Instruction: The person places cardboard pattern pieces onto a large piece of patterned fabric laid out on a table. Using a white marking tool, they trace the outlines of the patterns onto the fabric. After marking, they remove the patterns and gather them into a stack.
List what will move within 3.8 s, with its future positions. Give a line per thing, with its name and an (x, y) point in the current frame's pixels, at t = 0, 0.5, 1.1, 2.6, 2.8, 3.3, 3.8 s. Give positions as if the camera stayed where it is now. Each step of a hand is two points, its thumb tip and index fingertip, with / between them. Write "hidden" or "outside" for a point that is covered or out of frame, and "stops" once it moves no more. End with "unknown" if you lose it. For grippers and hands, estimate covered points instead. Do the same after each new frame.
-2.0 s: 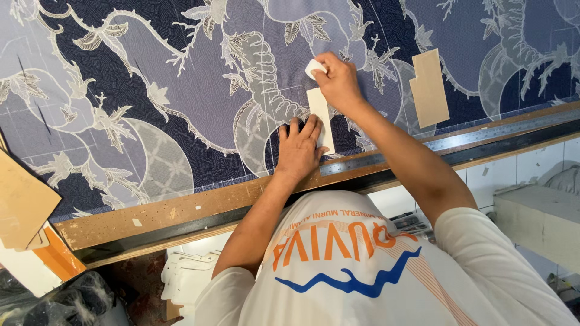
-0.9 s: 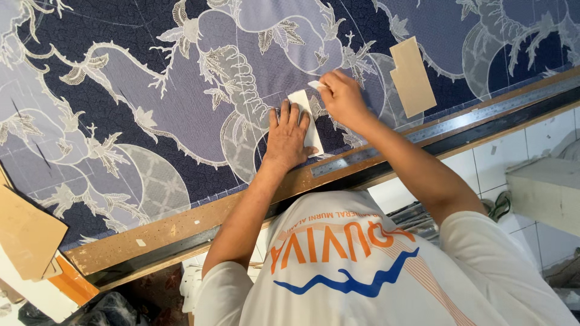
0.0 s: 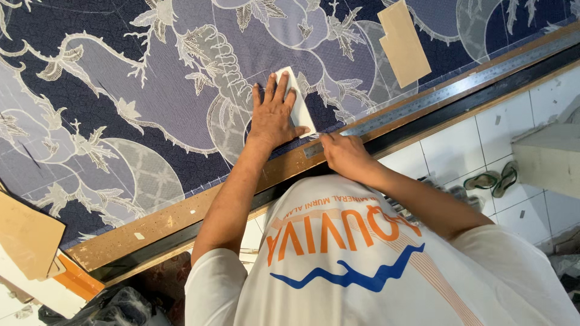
white tailor's chalk: (314, 136) (307, 136) hidden hidden hidden (553, 51) (566, 23)
white rectangular pattern strip: (296, 102) (295, 100) (296, 102) (485, 96) (495, 76) (513, 1) outside
left hand: (305, 135)/(293, 90) (305, 133)/(293, 94) (307, 132)/(295, 98) (489, 120)/(481, 120) (501, 102)/(498, 100) (512, 23)/(506, 24) (526, 15)/(517, 7)
right hand: (325, 147)/(322, 137) (323, 141)/(313, 138) (377, 147)/(368, 140) (488, 125)/(487, 122) (498, 107)/(496, 106) (553, 55)/(550, 48) (564, 40)/(560, 29)

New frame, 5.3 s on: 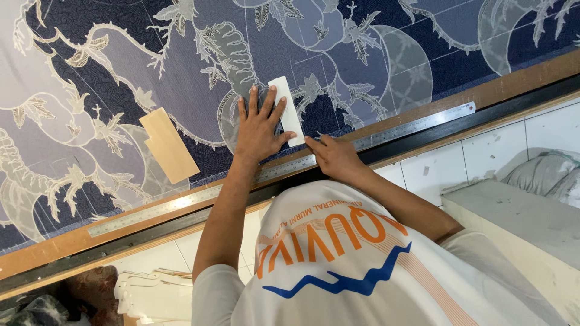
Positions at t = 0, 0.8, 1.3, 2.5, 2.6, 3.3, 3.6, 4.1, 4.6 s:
white tailor's chalk: (316, 139) (334, 96) (305, 75) (281, 74) (281, 74) (286, 76) (306, 134) (292, 143) (305, 151)
right hand: (316, 154)/(308, 140) (330, 83)/(325, 79) (301, 76)/(299, 71) (295, 85)/(284, 77) (305, 81)/(295, 74) (286, 83)/(289, 76) (309, 135)/(307, 128) (294, 148)/(293, 138) (308, 154)/(307, 145)

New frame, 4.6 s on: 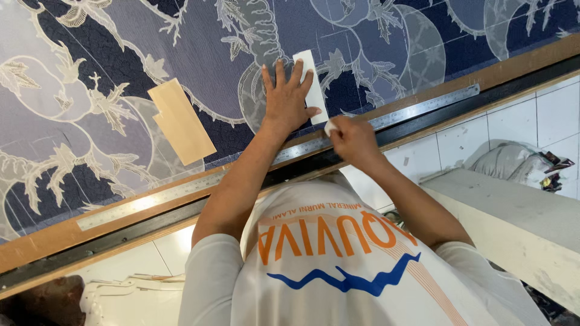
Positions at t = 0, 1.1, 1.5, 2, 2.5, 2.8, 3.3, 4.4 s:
white tailor's chalk: (330, 128) hidden hidden (287, 19) (360, 50) (388, 64) (384, 106) hidden
white rectangular pattern strip: (311, 87) (304, 84) (305, 84) (308, 87) (316, 78) (262, 90) (169, 129) (213, 159)
small notched rectangular cardboard pattern: (182, 121) (182, 121) (182, 121) (182, 121) (182, 121) (182, 121) (180, 121) (222, 142)
left hand: (319, 114)/(310, 70) (343, 113)/(327, 107) (347, 111)/(325, 106) (344, 108)/(319, 101) (320, 105)/(306, 100) (271, 114)/(263, 112) (189, 143)/(167, 150) (224, 167)/(222, 160)
right hand: (332, 131)/(332, 122) (318, 113)/(309, 119) (323, 116)/(319, 116) (306, 10)/(293, 12) (365, 48)/(362, 41) (393, 60)/(393, 54) (369, 93)/(376, 95) (294, 13)/(289, 9)

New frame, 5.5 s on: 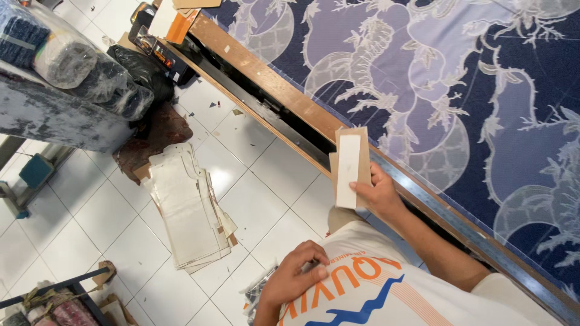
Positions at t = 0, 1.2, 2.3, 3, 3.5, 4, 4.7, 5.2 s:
white tailor's chalk: hidden hidden hidden hidden (265, 148) (273, 133) hidden hidden
white rectangular pattern strip: (348, 171) outside outside outside stops
small notched rectangular cardboard pattern: (353, 167) outside outside outside stops
brown cardboard pattern with curved neckline cutout: (197, 3) (197, 3) outside (276, 36) (297, 144) (301, 123) (316, 101) (371, 175)
left hand: (326, 272)/(326, 264) (82, 111)/(76, 111) outside (191, 10)/outside (218, 50)/(230, 39) (249, 82)/(259, 82) (292, 81)/(289, 88) (348, 152)/(349, 155)
right hand: (353, 185)/(354, 168) outside outside (260, 47)/(261, 46) (279, 143)/(284, 142) (285, 126)/(290, 124) (300, 138)/(300, 134) (304, 250)/(302, 244)

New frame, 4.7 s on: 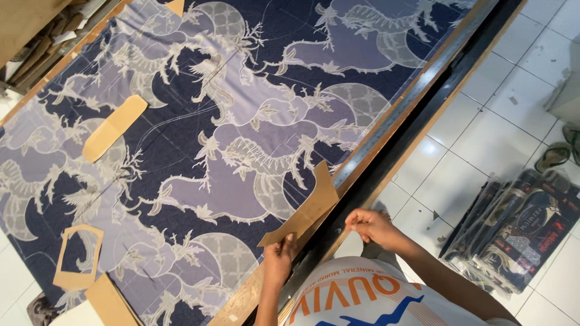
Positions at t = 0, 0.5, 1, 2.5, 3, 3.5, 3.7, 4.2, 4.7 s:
brown cardboard pattern with curved neckline cutout: (309, 211) (396, 151) (440, 111) (409, 63) (418, 63) (412, 60) (415, 62) (409, 30) outside
left hand: (291, 236)/(296, 240) (370, 177)/(370, 177) (404, 144)/(401, 152) (406, 87)/(405, 81) (406, 93)/(403, 82) (401, 92)/(396, 101) (404, 95)/(401, 101) (403, 97)/(401, 103) (401, 87)/(397, 84)
right hand: (353, 227)/(348, 227) (484, 222)/(480, 224) (515, 173)/(522, 177) (430, 53)/(417, 53) (419, 54)/(408, 56) (417, 47)/(411, 49) (417, 49)/(414, 50) (427, 10)/(424, 11) outside

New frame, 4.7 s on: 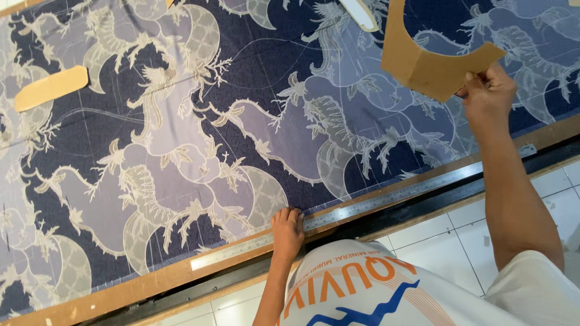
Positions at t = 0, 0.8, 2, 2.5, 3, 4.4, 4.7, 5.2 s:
brown cardboard pattern with curved neckline cutout: (428, 72) (447, 85) (406, 204) (444, 139) (428, 17) (430, 55) (436, 86) (556, 115)
left hand: (301, 216)/(300, 211) (302, 208)/(298, 206) (359, 208)/(350, 187) (424, 159)/(425, 155) (406, 45)/(409, 32) (427, 83)/(428, 79) (437, 114)/(438, 106) (521, 128)/(527, 120)
right hand: (467, 75)/(464, 72) (492, 91)/(492, 86) (446, 209)/(444, 199) (556, 185)/(551, 180) outside outside outside (577, 73)/(557, 94)

